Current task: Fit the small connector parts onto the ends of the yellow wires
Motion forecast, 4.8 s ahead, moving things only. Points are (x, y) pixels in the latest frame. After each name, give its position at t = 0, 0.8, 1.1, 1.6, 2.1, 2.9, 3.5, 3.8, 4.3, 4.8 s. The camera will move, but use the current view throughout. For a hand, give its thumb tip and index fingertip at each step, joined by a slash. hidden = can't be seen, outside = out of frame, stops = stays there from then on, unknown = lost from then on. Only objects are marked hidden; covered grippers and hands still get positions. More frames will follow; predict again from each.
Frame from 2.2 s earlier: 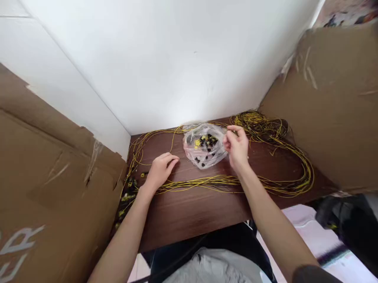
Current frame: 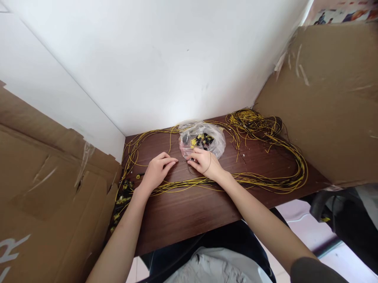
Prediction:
right hand: (189, 161)/(187, 160) (244, 124)/(244, 129) (248, 125)/(247, 129) (242, 131)/(239, 128) (186, 168)/(180, 173) (203, 145)/(197, 144) (208, 145)/(199, 143) (208, 145)/(201, 145) (207, 148)/(203, 147) (201, 145)/(197, 145)

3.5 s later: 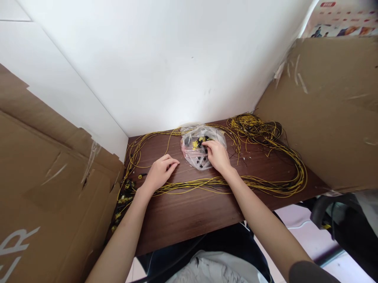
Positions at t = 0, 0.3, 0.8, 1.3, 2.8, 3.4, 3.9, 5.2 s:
thin black wire lead: (180, 163) (179, 163) (180, 164) (182, 158) (167, 151) (190, 154) (186, 154) (188, 159)
small black connector: hidden hidden (205, 148) (199, 145) (190, 151) (199, 145) (193, 151) (192, 158)
left hand: (177, 163)/(180, 165) (177, 164)/(180, 166) (177, 164)/(180, 166) (179, 162)/(183, 161) (161, 152)/(163, 150) (192, 157)/(194, 153) (185, 156)/(189, 154) (190, 160)/(192, 157)
right hand: (209, 148)/(201, 145) (209, 148)/(203, 148) (209, 150)/(205, 149) (203, 147)/(199, 147) (193, 154)/(190, 154) (202, 147)/(198, 145) (194, 154)/(194, 154) (195, 159)/(196, 162)

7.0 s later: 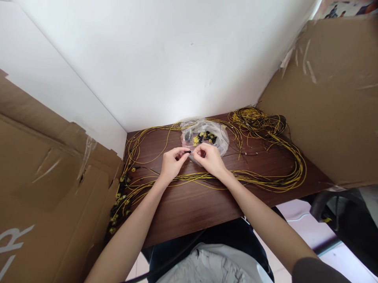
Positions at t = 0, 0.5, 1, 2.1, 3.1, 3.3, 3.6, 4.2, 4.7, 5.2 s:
right hand: (195, 154)/(195, 157) (195, 154)/(195, 157) (196, 153)/(197, 157) (196, 153)/(196, 157) (196, 153)/(193, 151) (196, 152)/(194, 152) (196, 152)/(194, 148) (195, 152)/(198, 151) stops

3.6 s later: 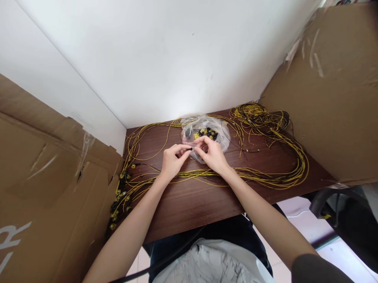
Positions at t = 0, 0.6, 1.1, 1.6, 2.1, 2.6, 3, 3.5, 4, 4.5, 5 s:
left hand: (190, 152)/(192, 148) (190, 153)/(192, 149) (191, 152)/(192, 149) (189, 150)/(187, 150) (190, 150)/(188, 149) (188, 152)/(185, 154) (188, 150)/(186, 150) (190, 151)/(188, 151) (188, 150)/(187, 151) (188, 150)/(186, 152) (190, 149)/(185, 149)
right hand: (197, 148)/(195, 144) (196, 149)/(198, 147) (195, 148)/(198, 148) (196, 146)/(198, 147) (194, 149)/(195, 150) (191, 152)/(192, 154) (192, 149)/(192, 151) (192, 150)/(191, 153) (192, 149)/(191, 151) (191, 150)/(190, 154) (197, 145)/(195, 147)

